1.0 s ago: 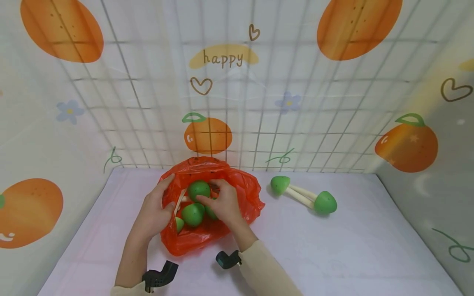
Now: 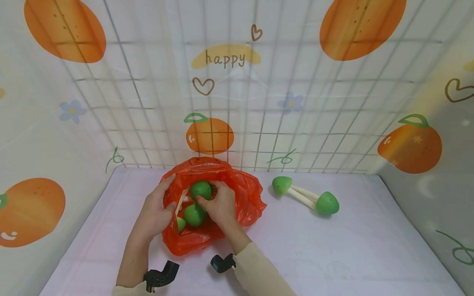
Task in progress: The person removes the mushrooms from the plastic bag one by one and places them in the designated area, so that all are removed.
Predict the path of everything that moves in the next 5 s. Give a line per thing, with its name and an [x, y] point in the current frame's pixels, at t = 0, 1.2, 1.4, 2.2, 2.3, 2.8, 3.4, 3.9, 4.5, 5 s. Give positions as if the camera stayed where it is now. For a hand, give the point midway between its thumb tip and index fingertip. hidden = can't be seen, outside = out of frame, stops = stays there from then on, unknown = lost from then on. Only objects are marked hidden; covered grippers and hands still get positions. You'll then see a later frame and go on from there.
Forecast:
green-capped toy mushroom with white stem: [201, 192] [211, 192] [214, 193] [247, 180] [253, 179] [277, 175] [299, 178] [301, 185] [298, 192] [298, 195]
right hand: [219, 187] [232, 190] [235, 190] [268, 181] [274, 179] [296, 176] [316, 178] [318, 185] [315, 192] [313, 194]

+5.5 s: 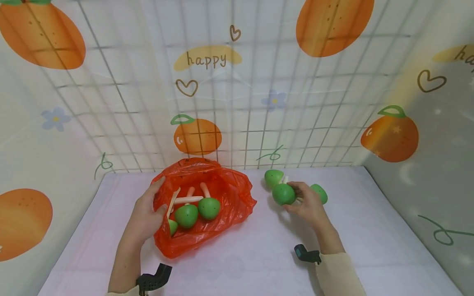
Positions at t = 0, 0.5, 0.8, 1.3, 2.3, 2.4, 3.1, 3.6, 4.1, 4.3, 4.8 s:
green-capped toy mushroom with white stem: [284, 192] [282, 195] [277, 197] [272, 197] stops
right hand: [299, 193] [297, 198] [296, 199] [295, 198] [284, 190] [280, 189] [252, 191] [231, 197] [226, 201] [225, 203] [225, 205]

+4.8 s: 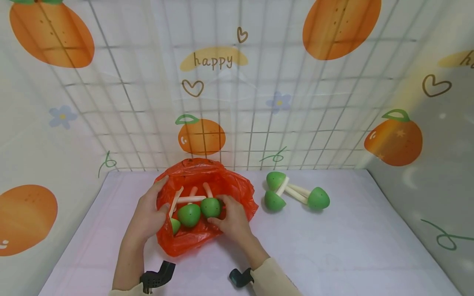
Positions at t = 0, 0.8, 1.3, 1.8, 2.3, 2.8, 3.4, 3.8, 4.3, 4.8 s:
green-capped toy mushroom with white stem: [210, 205] [211, 205] [212, 204] [216, 203] [224, 198] [256, 183] [286, 179] [295, 186] [300, 189] [298, 197]
right hand: [228, 205] [229, 206] [231, 206] [237, 205] [246, 201] [277, 187] [304, 184] [313, 189] [318, 192] [315, 198]

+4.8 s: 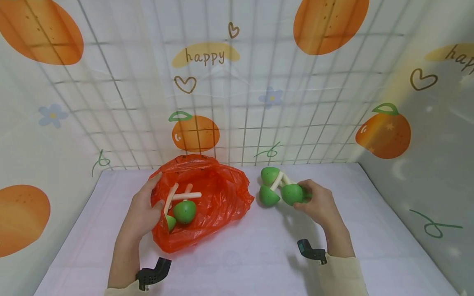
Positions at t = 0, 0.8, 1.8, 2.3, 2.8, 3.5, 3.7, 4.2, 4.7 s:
green-capped toy mushroom with white stem: [291, 191] [289, 197] stops
right hand: [308, 192] [306, 199] [306, 202] [306, 195] [293, 191] [268, 193] [260, 194] [232, 200] [199, 211]

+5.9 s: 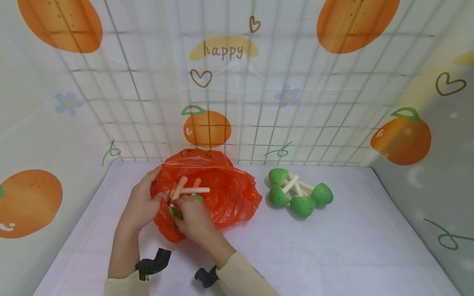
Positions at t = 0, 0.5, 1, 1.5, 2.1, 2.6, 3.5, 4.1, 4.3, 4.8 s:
green-capped toy mushroom with white stem: [173, 210] [175, 207] [174, 206] [176, 204] [184, 195] [219, 179] [270, 162] [292, 162] [301, 164] [313, 167]
right hand: [188, 208] [186, 211] [186, 211] [192, 203] [202, 196] [235, 182] [285, 163] [306, 162] [314, 164] [327, 165]

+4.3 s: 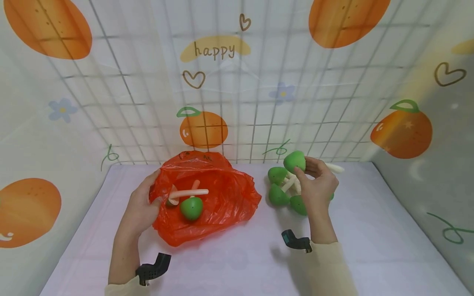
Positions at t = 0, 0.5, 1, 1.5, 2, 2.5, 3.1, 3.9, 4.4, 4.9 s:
green-capped toy mushroom with white stem: [298, 162] [312, 164] [314, 166] [316, 167] [317, 171] [319, 171] [320, 173] [321, 175] [320, 175] [317, 175]
right hand: [312, 161] [325, 162] [327, 163] [330, 164] [332, 166] [332, 168] [335, 170] [338, 173] [338, 173] [344, 170]

